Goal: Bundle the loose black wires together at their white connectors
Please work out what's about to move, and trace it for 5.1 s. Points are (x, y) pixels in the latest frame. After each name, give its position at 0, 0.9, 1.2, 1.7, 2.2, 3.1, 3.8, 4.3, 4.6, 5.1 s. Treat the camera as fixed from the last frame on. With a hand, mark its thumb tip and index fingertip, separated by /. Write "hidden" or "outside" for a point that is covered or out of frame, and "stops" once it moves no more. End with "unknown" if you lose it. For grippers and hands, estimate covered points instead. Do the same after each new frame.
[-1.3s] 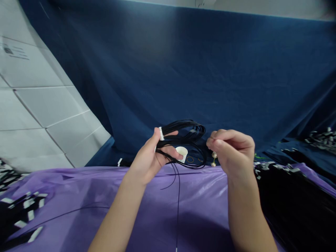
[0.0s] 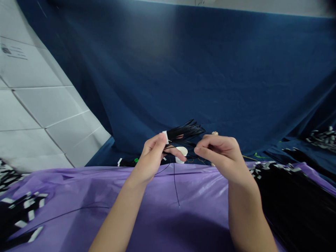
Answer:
black wire bundle with white connectors: (184, 137) (187, 137) (187, 137) (187, 136) (186, 136) (186, 137) (185, 137) (179, 132) (177, 127) (177, 129)
left hand: (166, 130)/(181, 143) (167, 134)/(183, 155) (168, 134)/(182, 151) (168, 134)/(184, 153) (167, 135)/(182, 151) (171, 132)/(190, 141) (171, 133)/(190, 141) (150, 125)/(170, 124) (145, 125)/(163, 120) (144, 125)/(163, 123)
right hand: (195, 148)/(199, 158) (199, 145)/(203, 155) (198, 145)/(203, 155) (197, 147)/(203, 158) (197, 146)/(203, 157) (190, 143)/(187, 144) (190, 142)/(187, 144) (197, 138)/(200, 136) (179, 156)/(177, 161) (180, 159)/(187, 167)

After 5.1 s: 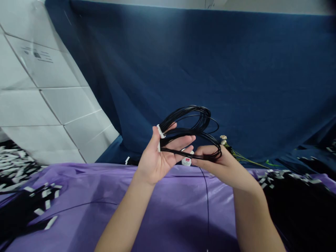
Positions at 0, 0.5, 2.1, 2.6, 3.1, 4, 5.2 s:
black wire bundle with white connectors: (189, 131) (191, 133) (200, 139) (201, 139) (207, 149) (202, 144) (196, 145)
left hand: (156, 126)/(175, 125) (157, 125)/(181, 128) (164, 138)/(196, 143) (167, 138)/(201, 142) (177, 141)/(206, 152) (171, 129)/(191, 138) (184, 136)/(195, 152)
right hand: (191, 161)/(198, 170) (200, 159)/(207, 162) unknown

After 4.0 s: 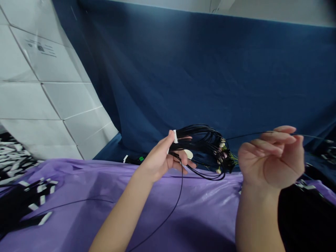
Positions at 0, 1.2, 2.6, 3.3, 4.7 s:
black wire bundle with white connectors: (202, 145) (197, 146) (195, 146) (180, 124) (189, 128)
left hand: (173, 129)/(191, 138) (184, 137)/(195, 153) (185, 135)/(197, 147) (150, 124)/(165, 118) (161, 125)/(179, 125)
right hand: (291, 134)/(290, 131) (206, 149)/(202, 151) (201, 149)/(197, 150) (190, 169)/(197, 160) (222, 135)/(219, 133)

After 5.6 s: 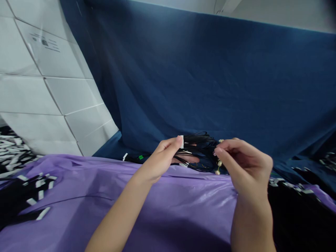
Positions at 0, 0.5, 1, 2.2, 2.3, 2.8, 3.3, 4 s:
black wire bundle with white connectors: (198, 147) (198, 146) (198, 144) (196, 144) (196, 144) (194, 144) (198, 146) (211, 177)
left hand: (184, 136)/(196, 145) (183, 136)/(196, 145) (186, 137)/(196, 146) (189, 137)/(199, 146) (190, 137)/(198, 145) (190, 136)/(199, 145) (186, 141)/(194, 149) (188, 163)/(183, 167)
right hand: (218, 148)/(219, 150) (213, 149)/(213, 154) (212, 152)/(212, 159) (207, 147)/(203, 151) (206, 146)/(202, 152) (200, 147)/(197, 149) (198, 151)/(204, 138) (281, 164)/(289, 195)

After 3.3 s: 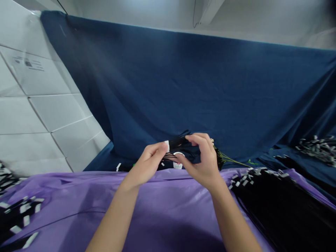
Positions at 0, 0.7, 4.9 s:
black wire bundle with white connectors: (181, 146) (194, 172) hidden
left hand: (170, 143)/(179, 149) (174, 162)/(171, 168) (65, 155)/(70, 158)
right hand: (182, 151)/(185, 139) (248, 153)/(251, 176) (201, 188)/(198, 187)

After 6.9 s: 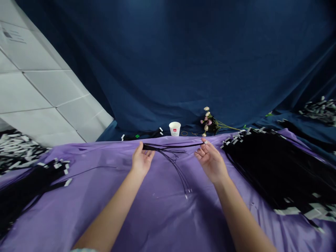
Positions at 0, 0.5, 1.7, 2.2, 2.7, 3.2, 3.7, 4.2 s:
black wire bundle with white connectors: (164, 149) (161, 159) (166, 182) (166, 183) (165, 185) (166, 179) (163, 182) (163, 183)
left hand: (142, 142)/(143, 144) (143, 153)/(147, 152) (163, 162)/(166, 167) (163, 161)/(167, 167) (166, 163)/(165, 171) (160, 158)/(160, 165) (160, 158)/(160, 166) (160, 160)/(161, 168)
right hand: (204, 145)/(203, 140) (199, 147)/(197, 145) (169, 162)/(170, 167) (168, 163)/(172, 168) (167, 165)/(169, 168) (174, 166)/(177, 168) (160, 183)/(163, 186) (163, 172)/(164, 186)

